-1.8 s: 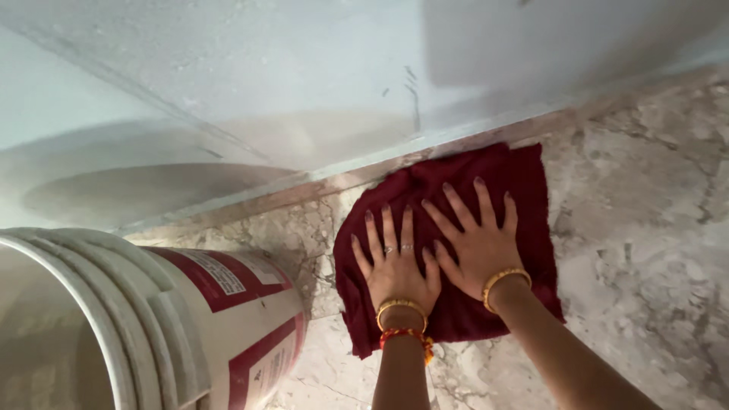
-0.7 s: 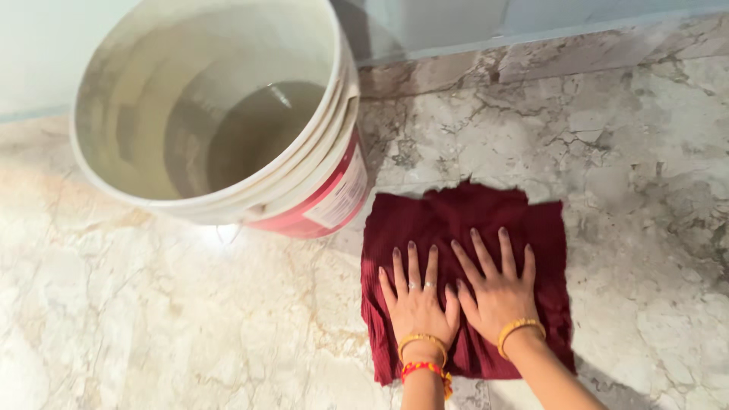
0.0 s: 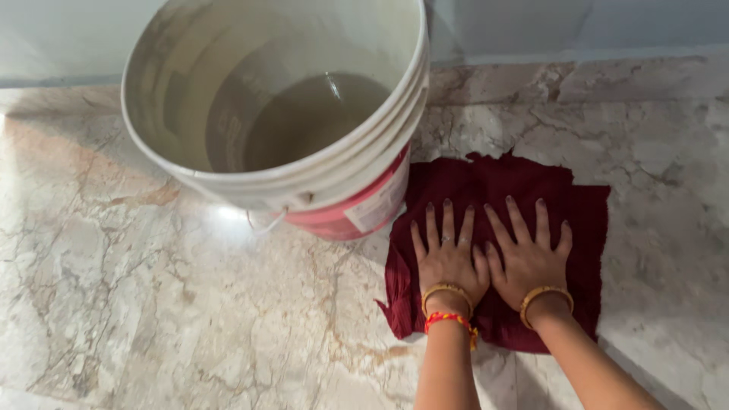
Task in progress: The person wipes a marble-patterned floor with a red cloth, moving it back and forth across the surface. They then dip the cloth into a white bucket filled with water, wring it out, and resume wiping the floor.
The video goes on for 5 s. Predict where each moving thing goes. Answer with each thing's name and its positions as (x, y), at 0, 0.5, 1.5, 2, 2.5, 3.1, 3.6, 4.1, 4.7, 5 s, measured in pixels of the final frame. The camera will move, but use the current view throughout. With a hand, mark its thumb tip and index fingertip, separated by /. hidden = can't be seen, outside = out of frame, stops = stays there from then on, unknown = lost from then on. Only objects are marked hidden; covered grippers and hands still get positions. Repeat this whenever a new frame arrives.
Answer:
dark red cloth: (497, 251) (488, 191) (443, 322) (445, 348) (537, 380) (542, 405) (530, 399) (528, 398) (530, 339) (531, 347)
left hand: (478, 251)/(468, 206) (471, 181)/(462, 145) (417, 333)/(397, 286) (433, 356)/(406, 311) (526, 395)/(509, 336) outside/(519, 360) outside/(503, 355) outside/(501, 354) (525, 350)/(522, 296) (519, 353)/(518, 302)
right hand: (490, 248)/(491, 210) (485, 181)/(484, 150) (432, 323)/(430, 277) (444, 351)/(433, 303) (543, 391)/(545, 339) outside/(551, 365) outside/(537, 359) (528, 406)/(533, 355) (538, 353)/(548, 308) (534, 361)/(547, 318)

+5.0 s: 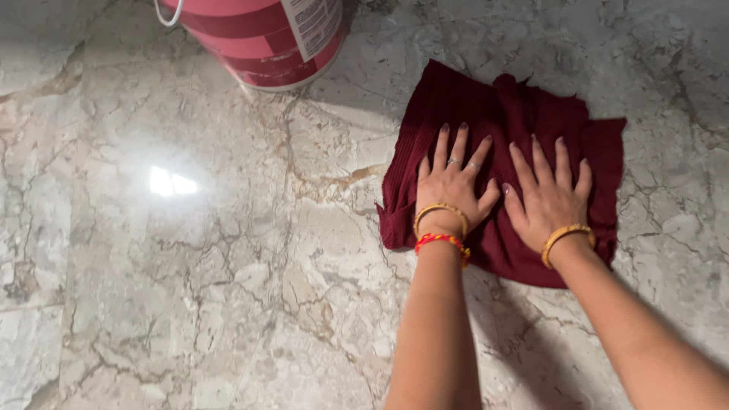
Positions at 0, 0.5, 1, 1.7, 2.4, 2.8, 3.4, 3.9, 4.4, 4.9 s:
dark red cloth: (503, 175) (456, 253) (466, 236) (684, 206) (666, 233) (551, 245) (493, 227) (664, 237) (728, 270) outside
left hand: (494, 183)/(487, 135) (443, 257)/(437, 209) (455, 234)/(445, 184) (676, 206)/(676, 155) (644, 228)/(654, 179) (528, 240)/(526, 187) (475, 227)/(462, 171) (657, 232)/(642, 177) (719, 268)/(722, 214) outside
right hand: (507, 191)/(514, 146) (453, 266)/(463, 221) (468, 246)/(469, 201) (690, 221)/(715, 173) (650, 238)/(691, 201) (536, 243)/(566, 199) (486, 229)/(499, 180) (664, 231)/(687, 180) (724, 272)/outside outside

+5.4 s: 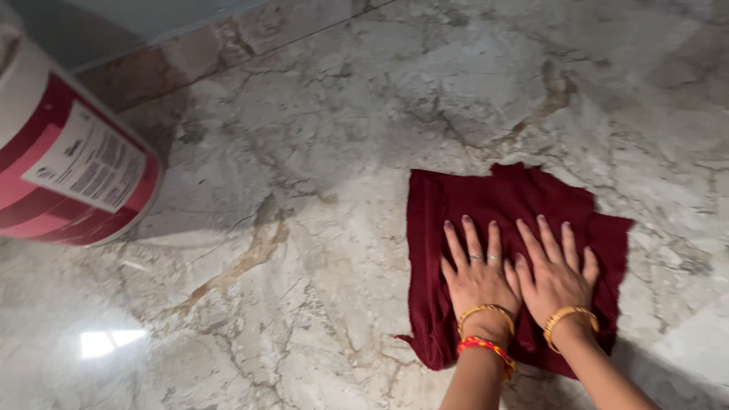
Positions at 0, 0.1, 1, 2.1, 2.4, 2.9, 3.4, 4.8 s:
dark red cloth: (515, 269) (516, 268) (617, 391) (677, 322) outside outside outside outside
left hand: (509, 261)/(490, 220) (512, 260)/(494, 219) (614, 390)/(620, 328) (675, 314)/(672, 263) outside outside outside outside
right hand: (519, 260)/(524, 222) (522, 261)/(527, 222) outside/(651, 374) (682, 321)/(716, 283) outside outside outside outside

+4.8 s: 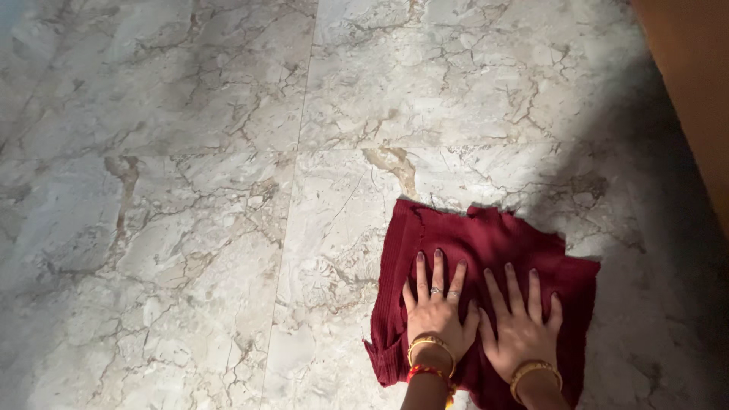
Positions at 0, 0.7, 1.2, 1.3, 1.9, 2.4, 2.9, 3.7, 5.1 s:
dark red cloth: (481, 307) (431, 218) (460, 293) (464, 289) (559, 233) (597, 253) (537, 269) (438, 325) (458, 355)
left hand: (476, 310)/(460, 260) (422, 217)/(407, 183) (454, 303)/(436, 261) (459, 295)/(441, 255) (561, 240)/(546, 198) (604, 262)/(605, 222) (516, 275)/(518, 236) (428, 338)/(400, 298) (436, 363)/(425, 323)
right hand: (483, 314)/(490, 274) (430, 224)/(433, 185) (459, 295)/(460, 253) (465, 290)/(466, 247) (569, 237)/(582, 199) (615, 261)/(640, 231) (523, 268)/(548, 236) (436, 331)/(429, 287) (449, 349)/(454, 306)

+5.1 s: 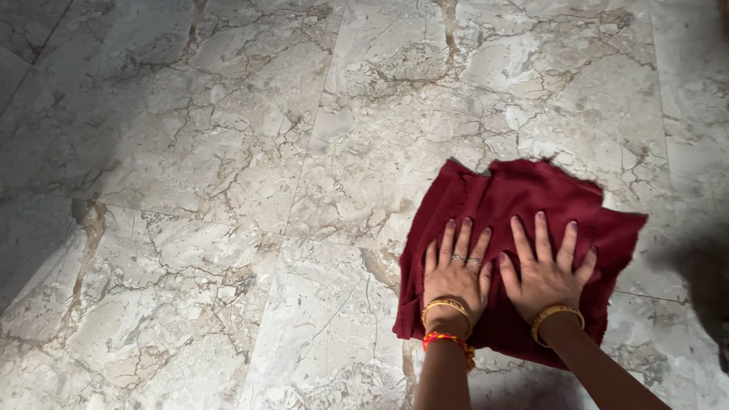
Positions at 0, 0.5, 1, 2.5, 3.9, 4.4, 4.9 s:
dark red cloth: (513, 262) (439, 258) (462, 243) (574, 120) (406, 319) (358, 272) (345, 210)
left hand: (490, 263)/(486, 227) (416, 266)/(402, 227) (453, 238)/(425, 206) (556, 120)/(557, 88) (378, 324)/(368, 278) (327, 274)/(316, 235) (322, 214)/(316, 181)
right hand: (502, 259)/(516, 220) (438, 263)/(442, 219) (469, 238)/(462, 196) (573, 120)/(596, 83) (400, 316)/(397, 272) (349, 269)/(345, 228) (334, 211)/(332, 176)

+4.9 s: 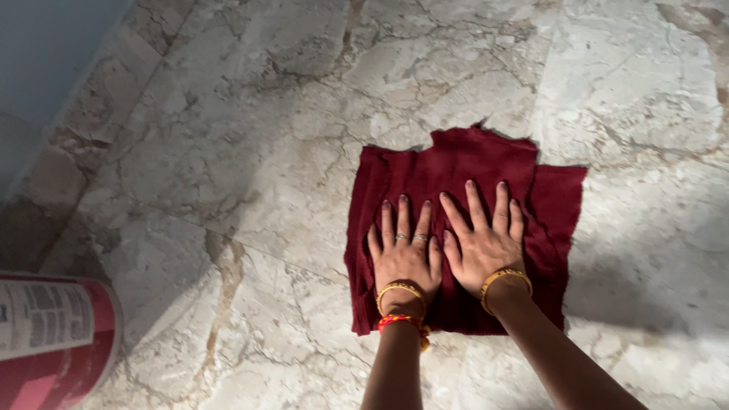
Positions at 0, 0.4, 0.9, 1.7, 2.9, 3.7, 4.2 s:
dark red cloth: (462, 235) (453, 191) (442, 170) (382, 196) (244, 173) (203, 242) (233, 265)
left hand: (435, 239)/(425, 200) (424, 202)/(418, 162) (416, 182)/(409, 143) (356, 207)/(352, 174) (216, 186)/(201, 162) (184, 261)/(162, 243) (216, 278)/(193, 257)
right hand: (447, 234)/(444, 194) (435, 193)/(433, 156) (428, 171)/(425, 135) (368, 198)/(364, 164) (229, 179)/(220, 150) (190, 251)/(175, 227) (234, 273)/(219, 248)

